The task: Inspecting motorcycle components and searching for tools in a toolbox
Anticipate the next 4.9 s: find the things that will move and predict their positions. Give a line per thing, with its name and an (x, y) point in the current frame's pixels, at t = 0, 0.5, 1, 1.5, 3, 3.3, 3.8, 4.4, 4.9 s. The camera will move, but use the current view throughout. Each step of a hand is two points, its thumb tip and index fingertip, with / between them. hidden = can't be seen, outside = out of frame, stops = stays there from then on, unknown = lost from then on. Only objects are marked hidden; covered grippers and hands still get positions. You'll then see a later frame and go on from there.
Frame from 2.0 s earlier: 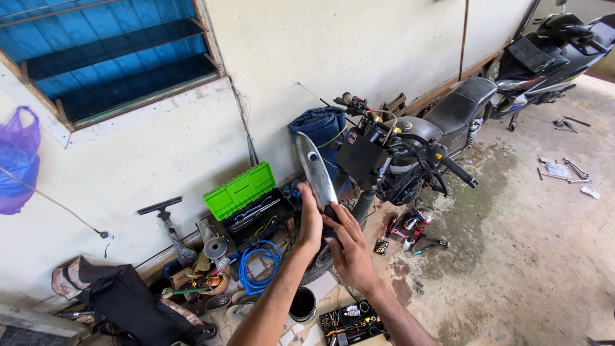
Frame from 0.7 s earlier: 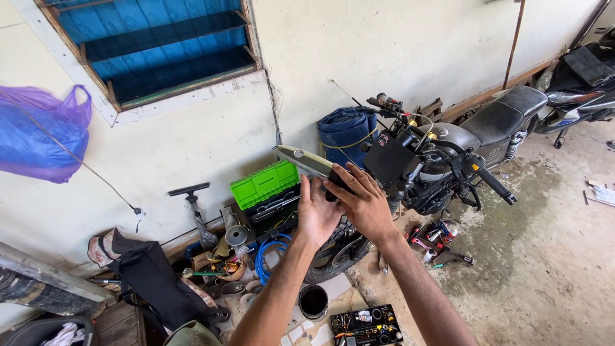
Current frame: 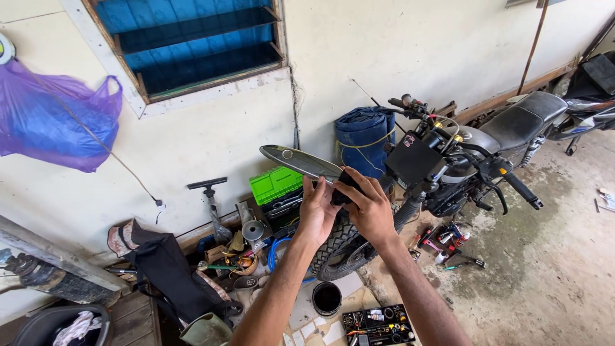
long chrome cover with rusty underside: (312, 167) (268, 166) (248, 163) (246, 171) (317, 212) (327, 229) (332, 233) (373, 254) (430, 290)
black cleaning cloth: (345, 187) (308, 187) (291, 191) (288, 203) (332, 223) (368, 204) (360, 215) (400, 245) (478, 289)
left hand: (321, 180)/(316, 173) (279, 175)/(268, 167) (260, 174)/(253, 162) (254, 182)/(252, 175) (305, 222)/(317, 226) (318, 241)/(318, 234) (330, 246)/(324, 229) (365, 267)/(363, 245) (420, 303)/(417, 277)
right hand: (353, 199)/(335, 185) (315, 197)/(295, 176) (294, 199)/(279, 180) (297, 212)/(277, 191) (334, 228)/(334, 214) (361, 203)/(368, 189) (362, 224)/(362, 208) (397, 249)/(404, 231) (473, 293)/(484, 275)

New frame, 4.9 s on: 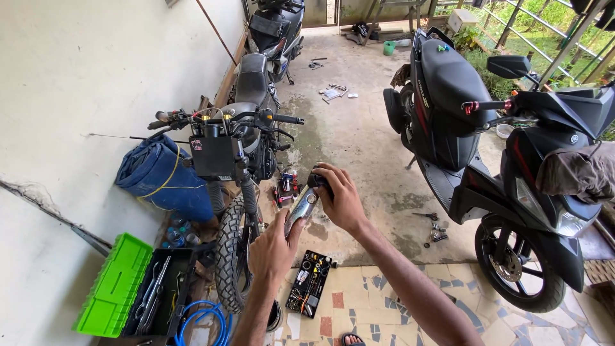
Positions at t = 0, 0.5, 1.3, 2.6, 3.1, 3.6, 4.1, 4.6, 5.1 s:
long chrome cover with rusty underside: (302, 210) (306, 182) (302, 160) (258, 221) (223, 236) (201, 254) (168, 273) (141, 300) (102, 331)
black cleaning cloth: (318, 183) (329, 157) (319, 154) (258, 196) (233, 240) (208, 258) (180, 284) (152, 303) (178, 321)
left hand: (304, 221)/(290, 212) (308, 201)/(297, 191) (306, 176)/(304, 168) (246, 216)/(269, 229) (212, 232)/(242, 232) (192, 262)/(218, 258) (154, 279)/(189, 275) (121, 310)/(147, 282) outside/(131, 320)
right hand: (319, 188)/(313, 172) (326, 157)/(321, 152) (314, 152)/(306, 161) (260, 203)/(253, 192) (246, 252)/(230, 241) (219, 269)/(204, 256) (186, 290)/(173, 278) (165, 298)/(140, 299) (183, 323)/(165, 317)

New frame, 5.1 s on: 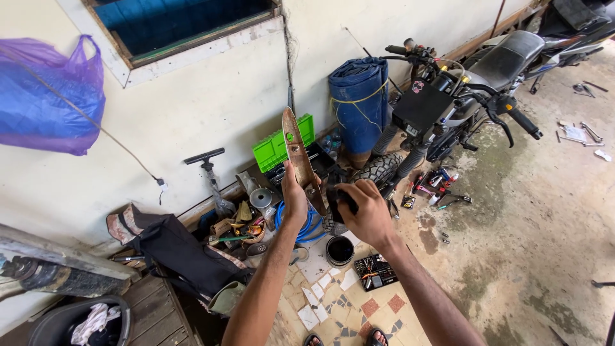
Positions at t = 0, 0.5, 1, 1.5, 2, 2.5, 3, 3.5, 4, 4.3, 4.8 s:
long chrome cover with rusty underside: (302, 163) (293, 160) (316, 175) (314, 178) (308, 178) (312, 185) (309, 178) (302, 175) (293, 161) (282, 167) (280, 166)
black cleaning cloth: (340, 201) (313, 208) (321, 161) (332, 152) (320, 152) (323, 170) (309, 187) (305, 183) (295, 173) (289, 191) (284, 191)
left hand: (286, 162)/(316, 173) (280, 164)/(305, 175) (305, 175)/(326, 171) (302, 175)/(302, 196) (303, 166)/(312, 196) (304, 175)/(314, 203) (297, 169)/(310, 191) (291, 175)/(303, 195) (279, 165)/(296, 186) (270, 164)/(282, 188) (263, 168)/(280, 172)
right hand: (341, 205)/(336, 190) (324, 222)/(313, 208) (326, 163)/(314, 145) (333, 163)/(329, 146) (329, 163)/(316, 146) (330, 182)/(323, 166) (318, 191)/(304, 174) (312, 190)/(306, 174) (299, 185)/(290, 161) (302, 196)/(282, 188) (300, 202)/(281, 191)

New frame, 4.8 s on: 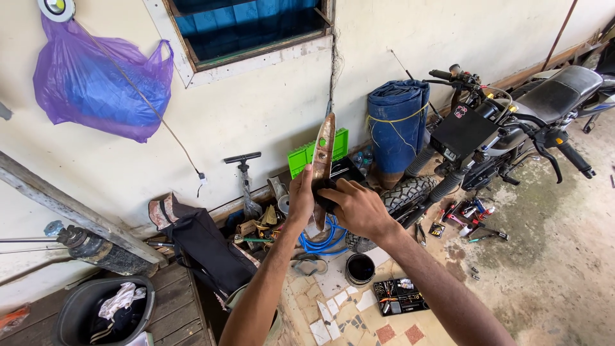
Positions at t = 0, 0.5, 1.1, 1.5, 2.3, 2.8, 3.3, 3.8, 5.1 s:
long chrome cover with rusty underside: (322, 171) (326, 169) (323, 178) (289, 158) (282, 156) (278, 156) (298, 166) (302, 167) (319, 191)
black cleaning cloth: (326, 193) (329, 189) (324, 191) (315, 196) (306, 197) (306, 201) (321, 165) (311, 185) (341, 158)
left hand: (306, 171)/(320, 177) (313, 169)/(325, 168) (307, 173)/(322, 184) (275, 159)/(306, 165) (279, 165)/(285, 151) (275, 162)/(287, 151) (280, 174)/(308, 170) (289, 171)/(301, 158) (308, 189)/(320, 184)
right hand: (339, 206)/(322, 194) (341, 203)/(327, 188) (338, 197)/(318, 189) (322, 210)/(312, 186) (308, 196)/(296, 177) (313, 208)/(300, 187) (329, 170)/(318, 146) (317, 194)/(303, 176) (349, 162)/(350, 145)

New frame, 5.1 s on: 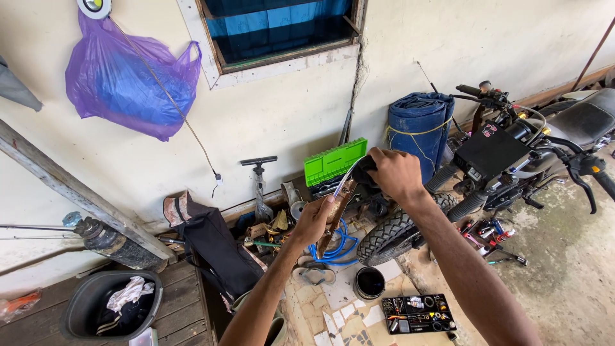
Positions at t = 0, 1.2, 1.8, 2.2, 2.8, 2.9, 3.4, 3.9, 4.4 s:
long chrome cover with rusty underside: (338, 202) (307, 179) (318, 167) (319, 152) (337, 151) (340, 153) (345, 150) (339, 150) (339, 172)
black cleaning cloth: (363, 170) (362, 198) (344, 203) (345, 165) (366, 143) (363, 149) (368, 146) (362, 148) (354, 168)
left hand: (327, 199)/(339, 194) (313, 194)/(308, 182) (324, 162)/(316, 166) (310, 139)/(305, 142) (314, 150)/(307, 154) (317, 152)/(311, 156) (335, 163)/(327, 146) (324, 158)/(322, 149) (326, 180)/(323, 173)
right hand: (371, 174)/(374, 157) (355, 196)/(354, 180) (324, 203)/(329, 196) (334, 175)/(334, 163) (360, 154)/(355, 141) (364, 161)/(358, 144) (367, 152)/(362, 138) (360, 152)/(360, 139) (354, 173)/(350, 161)

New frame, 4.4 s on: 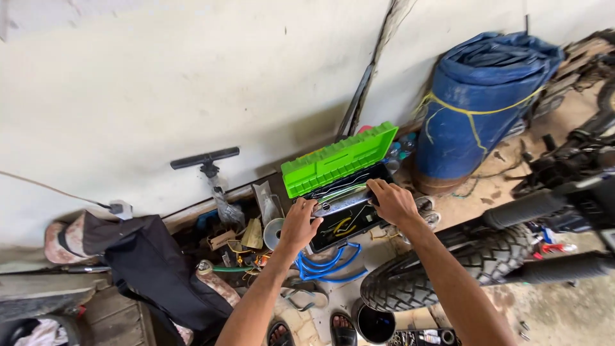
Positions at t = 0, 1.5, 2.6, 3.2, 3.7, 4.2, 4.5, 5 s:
long chrome cover with rusty underside: (344, 201) (325, 200) (329, 202) (333, 201) (333, 200) stops
black cleaning cloth: (373, 195) (344, 198) (334, 210) (323, 210) (321, 213) hidden hidden hidden
left hand: (320, 217)/(316, 202) (307, 216)/(302, 210) (307, 215)/(305, 207) (315, 217)/(318, 203) (317, 218)/(320, 201) (314, 218)/(321, 200) (312, 213)/(322, 198) (316, 213)/(321, 197)
right hand: (372, 203)/(367, 181) (342, 204)/(340, 191) (332, 218)/(331, 212) (329, 215)/(327, 214) (329, 216)/(327, 215) (330, 211)/(328, 211) (332, 208)/(328, 207) (335, 209)/(329, 203)

